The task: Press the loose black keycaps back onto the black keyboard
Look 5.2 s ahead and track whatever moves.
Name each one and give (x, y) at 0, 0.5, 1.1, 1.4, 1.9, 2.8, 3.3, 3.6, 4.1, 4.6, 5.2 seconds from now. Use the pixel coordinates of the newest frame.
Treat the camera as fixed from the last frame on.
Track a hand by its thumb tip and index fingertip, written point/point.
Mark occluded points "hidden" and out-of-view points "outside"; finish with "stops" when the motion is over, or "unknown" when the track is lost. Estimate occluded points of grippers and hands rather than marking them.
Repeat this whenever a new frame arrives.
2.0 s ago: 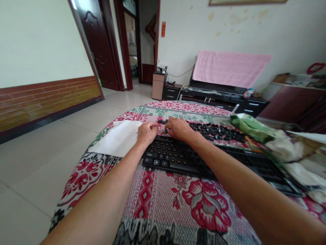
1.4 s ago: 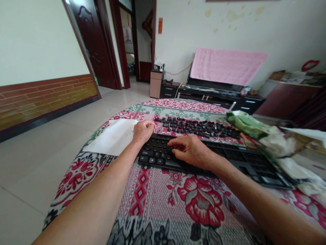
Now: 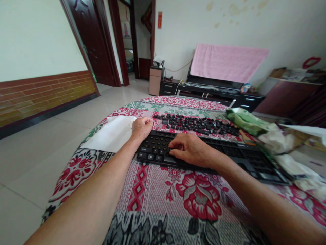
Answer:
right hand: (173, 151)/(170, 152) (173, 155)/(170, 156) (171, 154)/(171, 156) (172, 154)/(173, 158) (174, 151)/(171, 154) (172, 154)/(169, 157) (173, 154)/(171, 159) (172, 153)/(169, 158) (170, 152)/(169, 156) (172, 127)/(169, 126) (170, 128)/(169, 127)

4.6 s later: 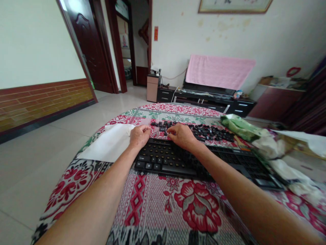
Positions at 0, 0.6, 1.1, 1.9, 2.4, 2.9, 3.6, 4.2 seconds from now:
black keycap: (168, 133) (166, 135) (171, 162) stops
right hand: (169, 134)/(167, 134) (168, 137)/(166, 135) (175, 164)/(171, 163) (173, 164)/(172, 164) (173, 163)/(172, 165) (174, 162)/(174, 165) (174, 162)/(176, 164) (174, 133)/(172, 133)

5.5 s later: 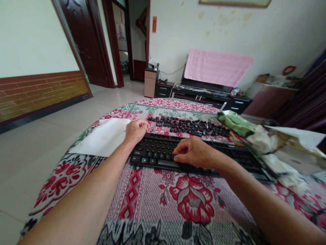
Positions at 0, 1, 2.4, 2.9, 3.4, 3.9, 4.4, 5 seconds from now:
right hand: (178, 158)/(176, 158) (178, 160)/(176, 161) (177, 160)/(176, 160) (176, 157)/(177, 159) (175, 155)/(178, 159) (179, 134)/(176, 138) (172, 130)/(171, 130) (177, 134)/(175, 134)

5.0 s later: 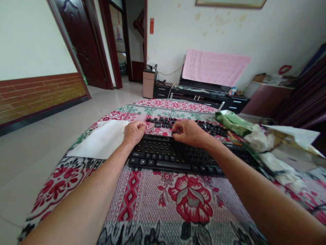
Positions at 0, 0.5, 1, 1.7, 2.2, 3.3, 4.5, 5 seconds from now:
black keycap: (173, 134) (178, 158) stops
black keycap: hidden hidden hidden hidden hidden (174, 130) (185, 158) (184, 158)
right hand: (176, 135)/(174, 134) (184, 161)/(178, 160) (182, 162)/(178, 159) (182, 163)/(179, 159) (181, 159)/(180, 160) (175, 131)/(173, 131) (188, 159)/(186, 163) (187, 157)/(192, 165)

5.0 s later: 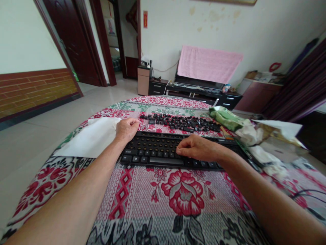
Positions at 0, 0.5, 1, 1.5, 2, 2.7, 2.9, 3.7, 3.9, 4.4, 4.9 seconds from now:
black keycap: hidden hidden hidden (171, 126) (179, 139) (184, 155) stops
right hand: (180, 153)/(184, 160) (179, 153)/(180, 155) (179, 138)/(180, 143) (173, 128)/(171, 128) (182, 141)/(180, 141) (186, 159)/(186, 156) (187, 159)/(186, 156) (186, 154)/(189, 160) stops

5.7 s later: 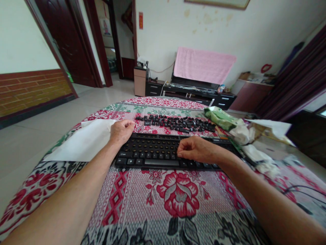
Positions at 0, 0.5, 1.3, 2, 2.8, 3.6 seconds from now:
black keycap: hidden hidden (172, 127) (176, 132) (186, 157) (185, 156)
left hand: (133, 125)/(134, 124) (146, 122)/(148, 121) (156, 133)/(157, 135) stops
right hand: (180, 155)/(181, 157) (182, 156)/(183, 158) (175, 128)/(172, 126) (178, 133)/(176, 132) (189, 162)/(186, 158) (189, 158)/(185, 158)

